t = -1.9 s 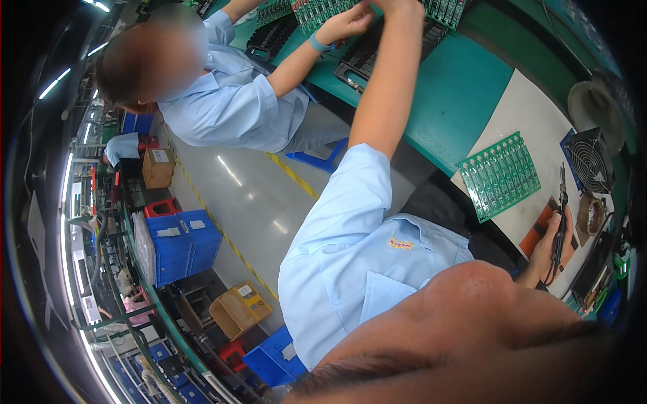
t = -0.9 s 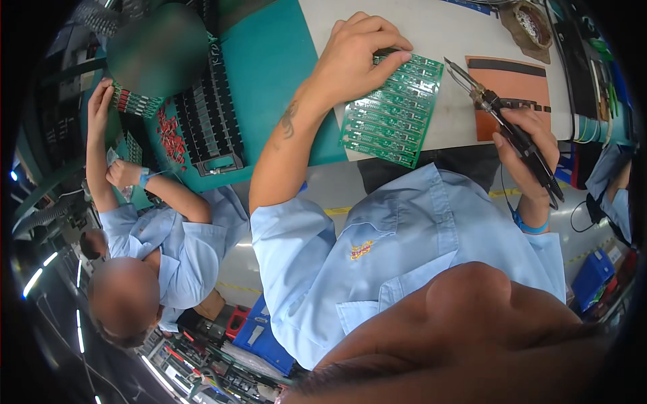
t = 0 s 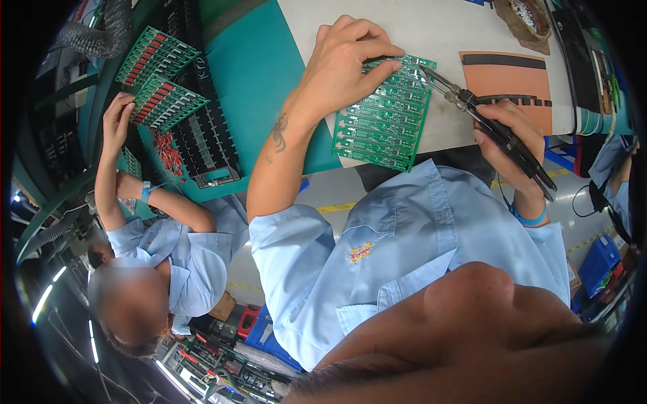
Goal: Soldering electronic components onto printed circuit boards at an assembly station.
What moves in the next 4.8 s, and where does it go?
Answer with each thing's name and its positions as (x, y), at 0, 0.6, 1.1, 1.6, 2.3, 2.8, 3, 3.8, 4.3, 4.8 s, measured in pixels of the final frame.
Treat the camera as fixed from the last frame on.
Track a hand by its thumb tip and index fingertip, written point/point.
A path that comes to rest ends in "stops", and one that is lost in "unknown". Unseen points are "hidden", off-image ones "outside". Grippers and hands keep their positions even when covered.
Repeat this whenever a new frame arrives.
green circuit board panel, solder side: (385, 112) (383, 113) (382, 113) (374, 121) (376, 126) (375, 127) (376, 128) (372, 125) (360, 93) (353, 60)
black soldering iron with solder feeder: (492, 128) (501, 128) (552, 105) (496, 134) (482, 154) (478, 153) (478, 153) (554, 99) stops
left hand: (393, 66)/(397, 58) (392, 67)/(395, 59) (391, 64)/(391, 52) (365, 83)/(363, 76) (372, 90)/(368, 81) (373, 93)/(369, 84) (373, 93)/(369, 84) (351, 81)/(353, 64) (311, 53)/(309, 24) (297, 23)/(281, 3)
right hand: (480, 138)/(477, 110) (484, 137)/(482, 107) (528, 96)/(547, 73) (482, 152)/(490, 123) (471, 164)/(468, 149) (468, 163)/(465, 148) (468, 163)/(465, 148) (530, 84)/(550, 64) (536, 92)/(551, 73) (533, 96)/(547, 76)

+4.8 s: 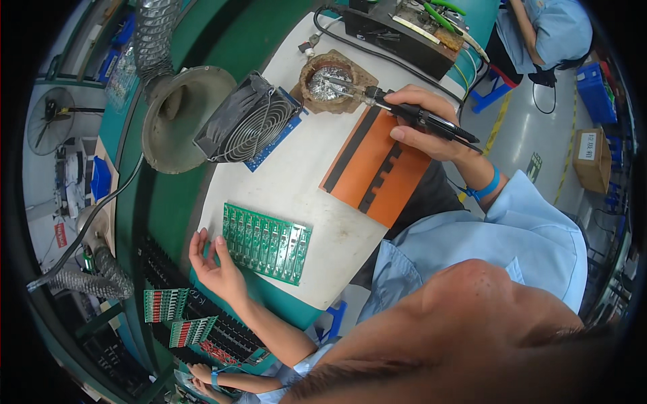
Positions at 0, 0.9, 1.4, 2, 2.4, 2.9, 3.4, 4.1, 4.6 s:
green circuit board panel, solder side: (265, 243) (265, 243) (265, 243) (265, 243) (261, 236) (260, 237) (209, 223) hidden hidden
black soldering iron with solder feeder: (409, 113) (441, 121) (434, 130) (432, 110) (424, 106) (425, 107) (431, 100) (419, 97) (420, 101)
left hand: (218, 239)/(199, 231) (197, 231)/(183, 224) (202, 236)/(187, 228) (265, 265)/(233, 262) (299, 254)/(269, 247) (294, 254)/(269, 248) (234, 240)/(215, 236) (200, 232)/(175, 224) (173, 325)/(168, 319)
right hand: (393, 134)/(384, 102) (383, 117)/(379, 88) (373, 118)/(370, 88) (403, 87)/(395, 64) (406, 90)/(398, 68) (414, 91)/(405, 68) (417, 93)/(407, 69) (414, 85)/(402, 64) (405, 77)/(395, 55)

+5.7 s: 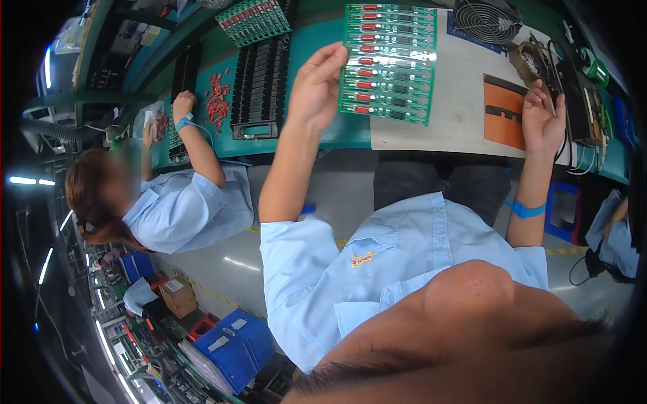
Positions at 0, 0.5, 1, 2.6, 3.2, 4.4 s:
green circuit board panel with red capacitors: (389, 63) (425, 83) (435, 97) (430, 110) stops
left hand: (341, 53)/(348, 47) (380, 72)/(384, 63) (394, 82)/(396, 74) (395, 87)/(397, 77) (395, 89)/(395, 78) (404, 120)/(398, 79)
right hand: (557, 95)/(540, 80) (492, 107)/(487, 85) (469, 129)/(471, 106) (461, 141)/(464, 121) (460, 143)/(465, 123) (458, 148)/(463, 126)

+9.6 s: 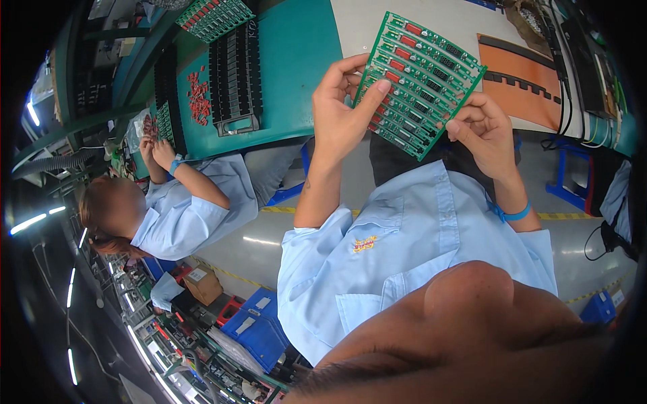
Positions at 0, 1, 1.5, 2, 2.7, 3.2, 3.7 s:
right hand: (451, 127)/(455, 102) (451, 121)/(454, 100) (451, 120)/(453, 99) (451, 119)/(454, 98) (462, 101)/(455, 75) (464, 93)/(455, 70) (439, 68)/(457, 16)

